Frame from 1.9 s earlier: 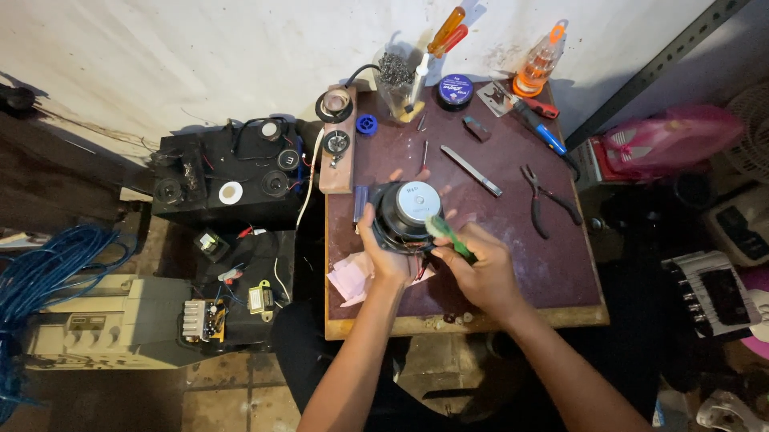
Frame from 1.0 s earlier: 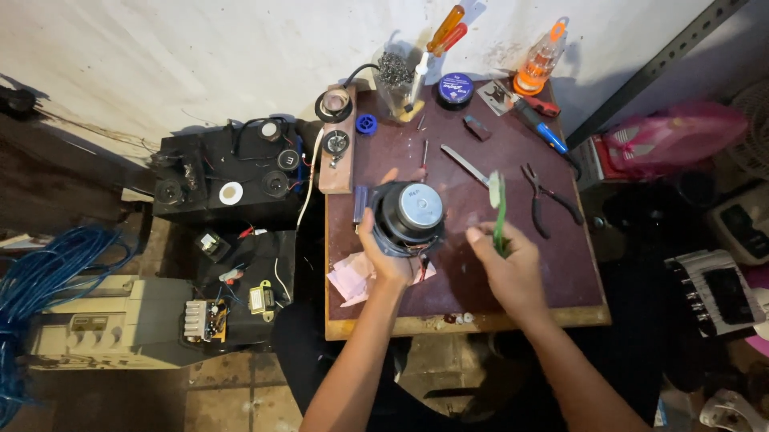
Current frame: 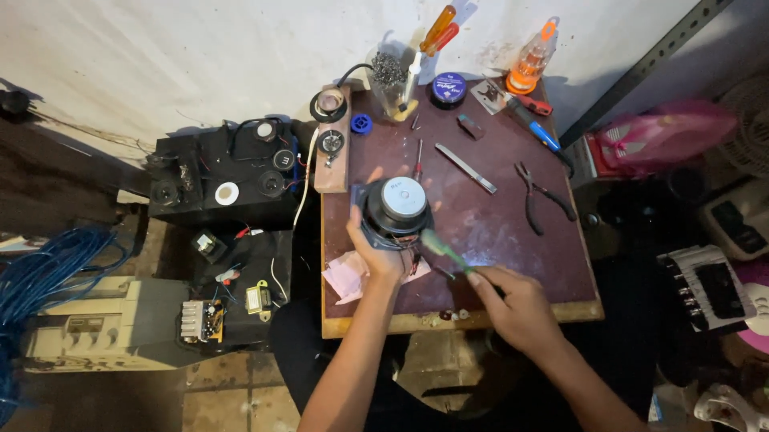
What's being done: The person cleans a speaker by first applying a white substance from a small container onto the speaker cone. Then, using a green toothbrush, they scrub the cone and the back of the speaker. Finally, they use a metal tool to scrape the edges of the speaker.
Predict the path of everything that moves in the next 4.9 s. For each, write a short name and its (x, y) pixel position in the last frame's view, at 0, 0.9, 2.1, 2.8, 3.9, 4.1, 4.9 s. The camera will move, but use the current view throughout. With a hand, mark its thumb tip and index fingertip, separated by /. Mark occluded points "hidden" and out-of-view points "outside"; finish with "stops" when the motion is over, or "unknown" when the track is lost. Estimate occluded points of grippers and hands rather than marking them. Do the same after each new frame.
round black speaker with silver magnet: (398, 210) (412, 206) (429, 207) (411, 203) (405, 203) stops
green toothbrush: (457, 258) (417, 223) (441, 151) (426, 141) (445, 238) (452, 236) (461, 239)
short red and black wire: (415, 257) hidden (436, 215) (413, 195) (406, 187) stops
left hand: (352, 207)/(375, 170) (366, 194)/(386, 170) (428, 210)/(401, 170) (414, 205)/(384, 176) (401, 202)/(377, 180) stops
right hand: (470, 280)/(463, 279) (443, 222)/(437, 221) (425, 190)/(428, 179) (418, 178)/(426, 171) (473, 243)/(477, 239) (476, 242)/(480, 237) (488, 246)/(492, 240)

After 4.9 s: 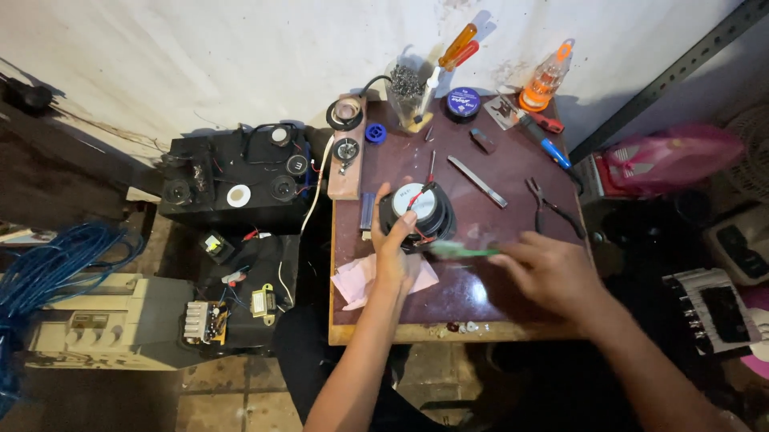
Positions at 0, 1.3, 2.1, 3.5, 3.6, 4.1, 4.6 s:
round black speaker with silver magnet: (417, 214) (452, 231) (454, 221) (448, 217) (443, 220) (438, 220) (429, 181)
green toothbrush: (476, 252) hidden (504, 260) stops
slim metal utility knife: (477, 181) (477, 181) (491, 177) (502, 166) (494, 170) (482, 177) (486, 174)
short red and black wire: (418, 197) (462, 234) (450, 249) (457, 249) stops
left hand: (414, 213)/(390, 186) (459, 253)/(433, 189) (450, 263)/(439, 168) (410, 172)/(471, 175) (406, 174)/(467, 179) (402, 174)/(458, 180) (389, 143)/(443, 142)
right hand: (499, 261)/(502, 255) (486, 242)/(493, 237) (501, 190)/(493, 179) (478, 189)/(479, 189) (473, 191)/(475, 192) (471, 198)/(465, 197) (493, 191)/(479, 170)

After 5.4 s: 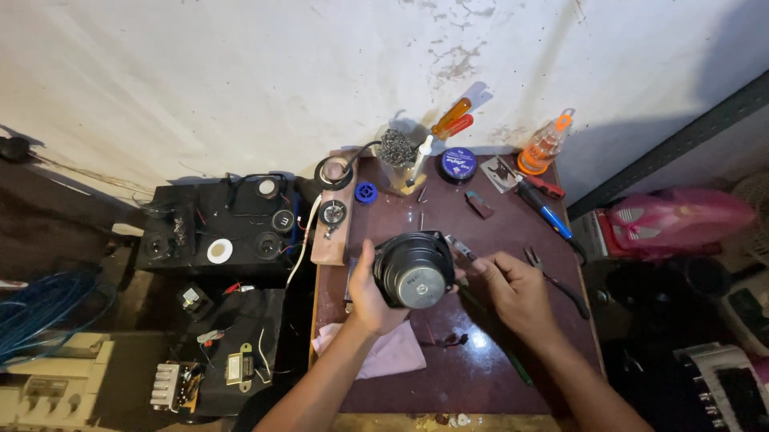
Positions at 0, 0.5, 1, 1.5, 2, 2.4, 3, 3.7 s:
round black speaker with silver magnet: (415, 272) (417, 271) (419, 272) (421, 273) (421, 277) (423, 281) stops
left hand: (369, 239)/(416, 233) (371, 237)/(418, 232) (373, 238)/(420, 235) (378, 237)/(426, 235) (382, 238)/(434, 239) (389, 235)/(450, 250) (391, 240)/(443, 246) (387, 243)/(456, 253)
right hand: (475, 257)/(468, 265) (471, 260)/(469, 264) (468, 261)/(467, 267) (471, 262)/(469, 273) (475, 265)/(461, 250) (478, 263)/(468, 256) (478, 263)/(471, 258) (472, 265)/(466, 252)

